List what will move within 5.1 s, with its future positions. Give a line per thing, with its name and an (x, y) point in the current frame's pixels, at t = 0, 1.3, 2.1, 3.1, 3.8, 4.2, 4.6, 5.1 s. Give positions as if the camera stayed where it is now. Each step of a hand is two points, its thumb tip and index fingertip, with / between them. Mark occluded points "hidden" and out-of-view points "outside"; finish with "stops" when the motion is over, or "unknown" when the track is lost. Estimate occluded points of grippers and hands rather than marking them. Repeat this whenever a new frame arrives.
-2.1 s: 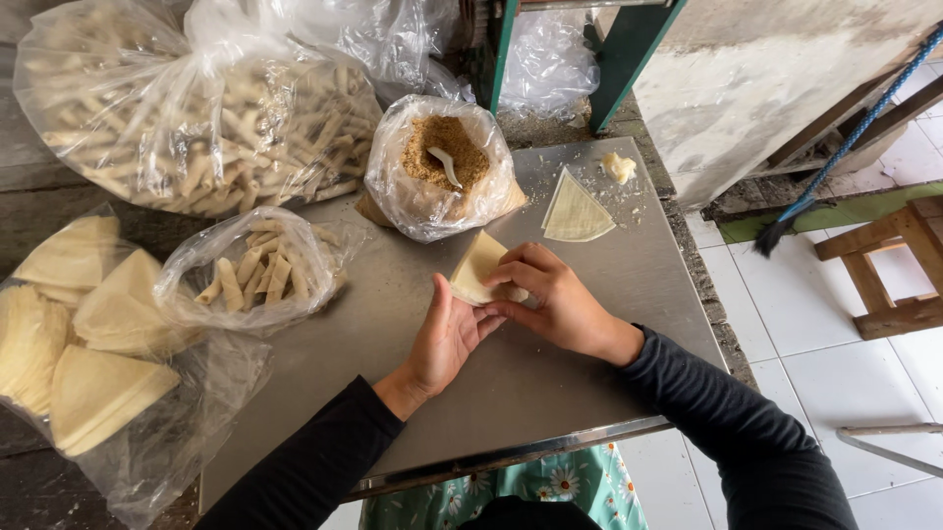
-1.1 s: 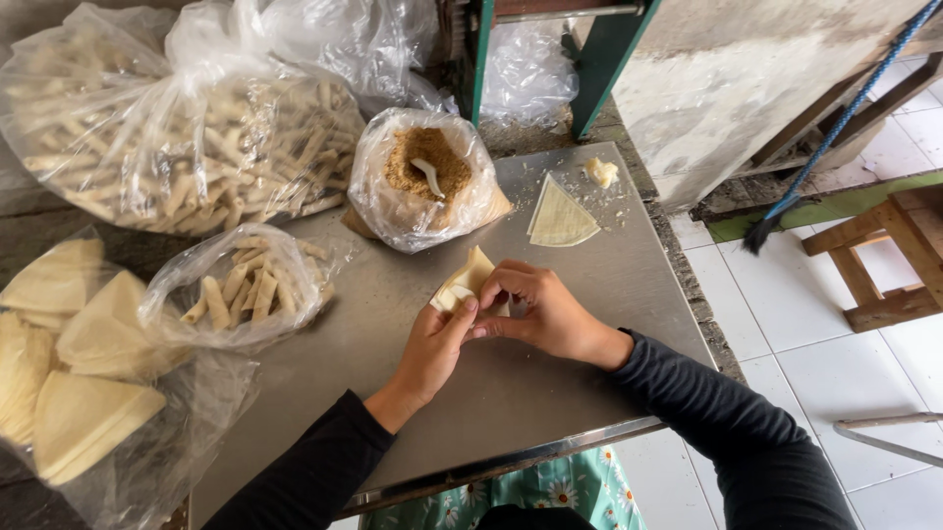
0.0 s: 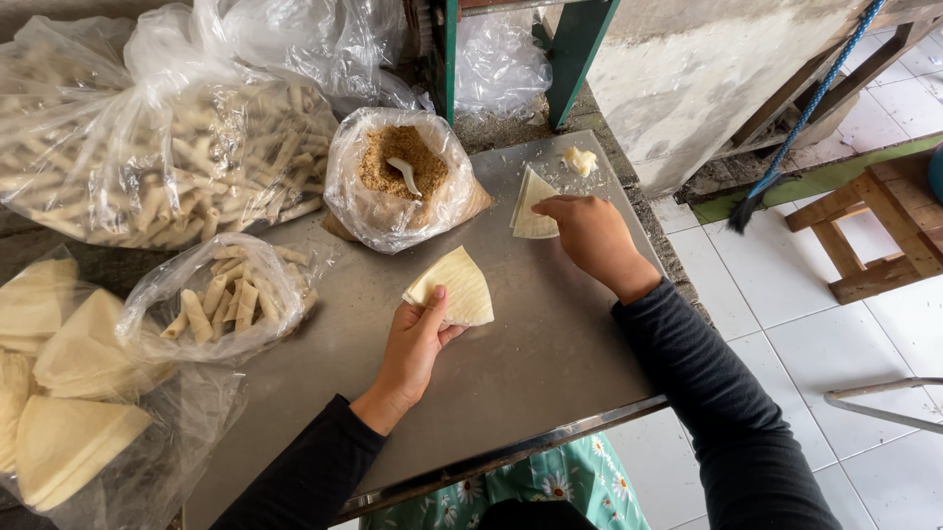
stack of triangular pastry wrappers: (452, 289) (452, 282) (448, 282) (446, 281) (447, 282) (448, 283) (461, 283) (471, 307)
left hand: (438, 289)/(462, 289) (461, 308)/(469, 285) (460, 303)/(471, 281) (454, 305)/(468, 302) (462, 306)/(470, 287) (464, 300)/(473, 287) (469, 308)/(468, 271) (461, 301)/(471, 292)
right hand: (569, 218)/(537, 207) (476, 303)/(470, 291) (477, 305)/(473, 299) (476, 312)/(474, 300) (477, 306)/(476, 299) (477, 308)/(477, 302) (477, 286)/(476, 258) (479, 292)/(477, 273)

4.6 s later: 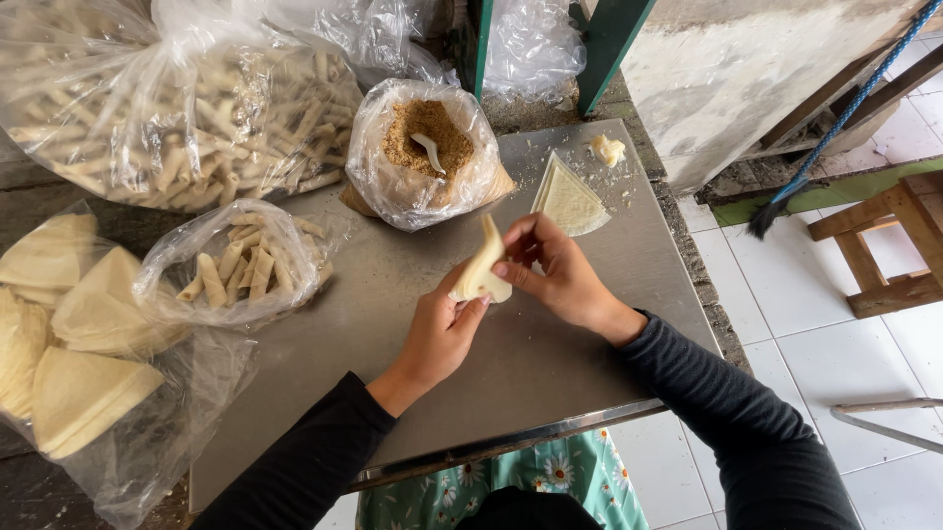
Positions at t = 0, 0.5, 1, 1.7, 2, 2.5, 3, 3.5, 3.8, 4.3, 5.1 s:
stack of triangular pastry wrappers: (482, 269) (491, 295) (493, 301) (487, 302) (495, 301) (493, 297) (495, 297) (494, 297) (495, 298) (493, 298) (468, 283)
left hand: (489, 295)/(490, 258) (482, 288)/(491, 280) (482, 293)/(492, 280) (487, 293)/(489, 284) (489, 293)/(490, 274) (488, 290)/(483, 281) (486, 291)/(479, 284) (487, 292)/(480, 285) (487, 292)/(478, 285) (485, 288)/(480, 281) (444, 262)/(462, 258)
right hand: (498, 274)/(500, 245) (501, 280)/(501, 261) (506, 279)/(507, 270) (494, 288)/(497, 270) (496, 281)/(494, 269) (493, 289)/(487, 271) (492, 285)/(489, 275) (493, 282)/(489, 277) (492, 286)/(489, 279) (496, 277)/(490, 276) (497, 288)/(486, 263)

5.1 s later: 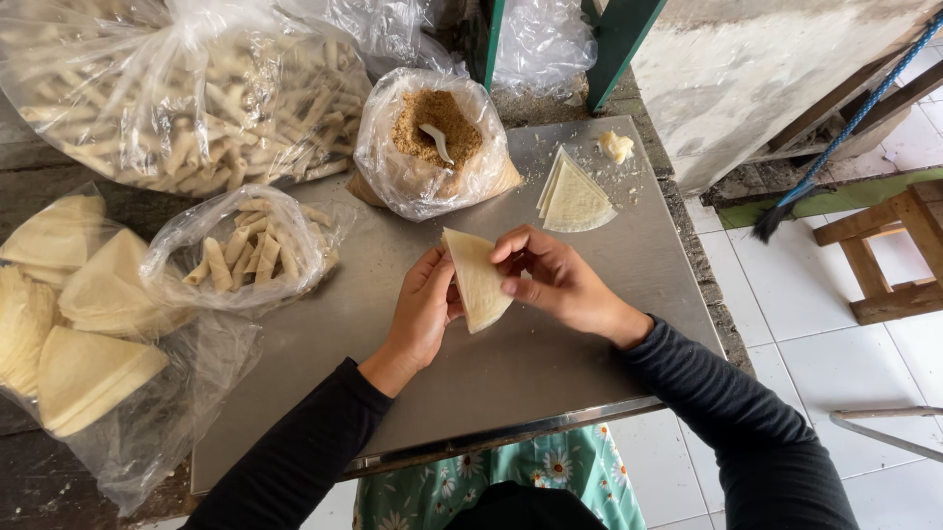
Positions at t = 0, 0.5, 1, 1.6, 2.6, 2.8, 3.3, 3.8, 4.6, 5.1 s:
thin triangular pastry wrapper: hidden hidden (499, 243) (633, 165) (576, 202) (575, 203) (586, 202) (586, 202) (586, 202) hidden
thin triangular pastry wrapper: hidden hidden hidden hidden hidden hidden hidden hidden (534, 234) (572, 209)
left hand: (453, 257)/(472, 254) (490, 293)/(458, 238) (483, 277)/(469, 240) (484, 279)/(480, 249) (487, 283)/(482, 253) (488, 283)/(483, 253) (479, 292)/(473, 244) (489, 294)/(476, 245) (483, 279)/(482, 250) (481, 279)/(481, 245)
right hand: (507, 285)/(497, 259) (486, 322)/(484, 272) (532, 236)/(513, 240) (627, 159)/(624, 148) (577, 221)/(571, 217) (576, 221)/(571, 217) (527, 302)/(519, 266) (516, 277)/(509, 278) (552, 224)/(543, 215) (571, 218)/(568, 215)

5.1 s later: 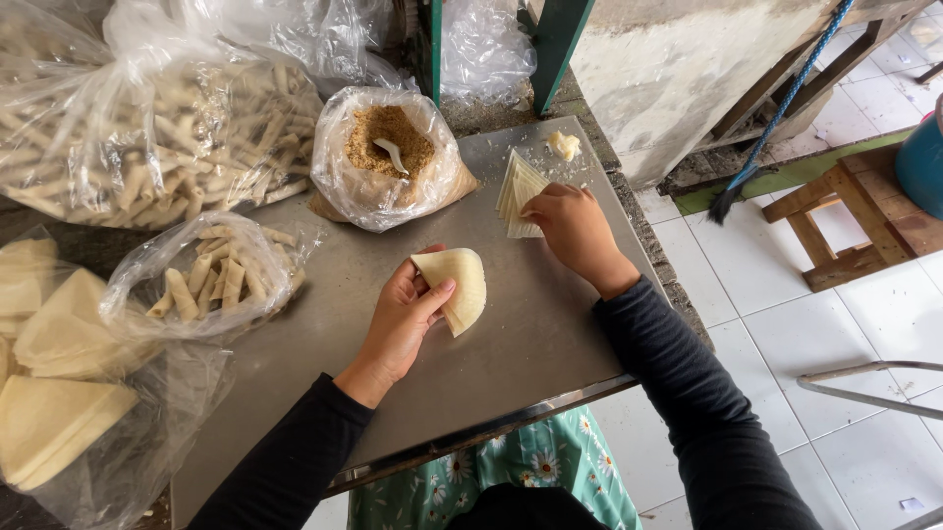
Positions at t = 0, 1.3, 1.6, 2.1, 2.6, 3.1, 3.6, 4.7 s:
thin triangular pastry wrapper: hidden hidden hidden (472, 264) (546, 203) (532, 215) (531, 214) (540, 215)
right hand: (531, 214)/(528, 213) (490, 313)/(476, 283) (492, 297)/(488, 287) (501, 258)/(497, 256) (555, 185)/(548, 183) (534, 228)/(527, 225) (535, 228)/(528, 224) (517, 258)/(513, 233)

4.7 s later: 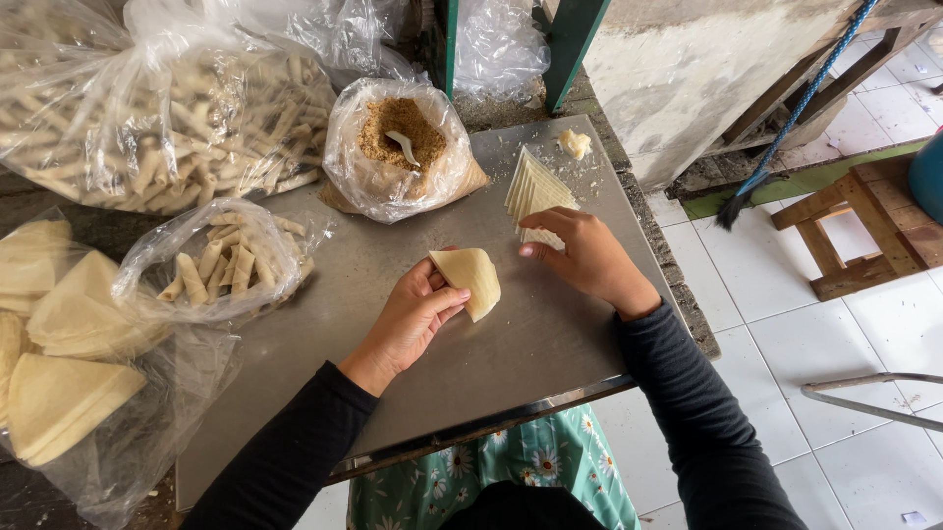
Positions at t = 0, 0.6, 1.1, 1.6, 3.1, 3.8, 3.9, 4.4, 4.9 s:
thin triangular pastry wrapper: hidden hidden hidden hidden hidden (540, 220) (563, 205) (564, 202) (544, 215)
right hand: (523, 255)/(520, 230) (502, 290)/(499, 283) (495, 310)/(493, 301) (499, 294)/(495, 291) (489, 311)/(488, 295) (570, 207)/(546, 199) (603, 188)/(567, 183) (576, 191)/(571, 184) (554, 231)/(543, 222)

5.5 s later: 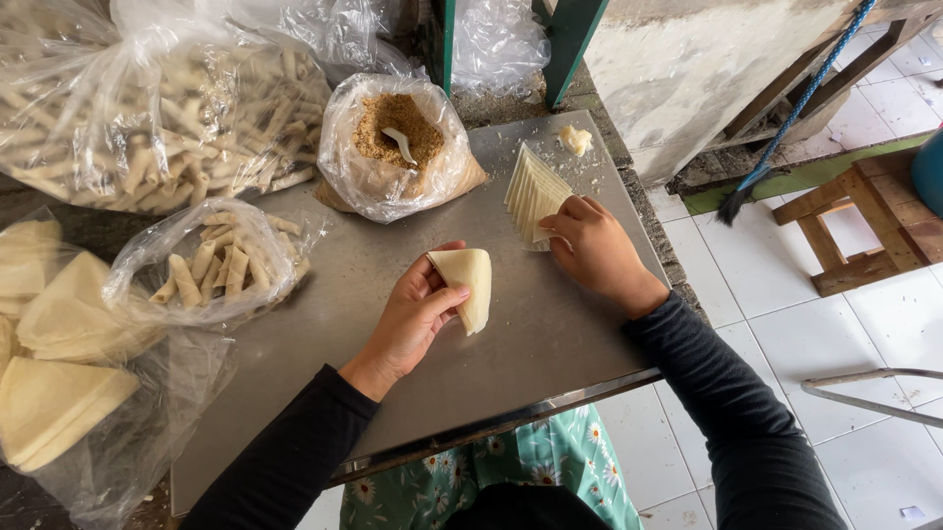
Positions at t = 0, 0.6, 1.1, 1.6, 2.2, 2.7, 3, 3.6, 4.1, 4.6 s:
thin triangular pastry wrapper: hidden hidden (498, 240) (578, 195) (547, 230) (541, 228) (540, 227) (547, 238) stops
right hand: (557, 240)/(545, 228) (507, 312)/(497, 267) (535, 224)/(528, 224) (592, 171)/(595, 168) (550, 230)/(549, 228) (549, 247)/(548, 245) (549, 250)/(546, 249) (535, 268)/(533, 241) (508, 307)/(499, 296) (583, 196)/(577, 196)

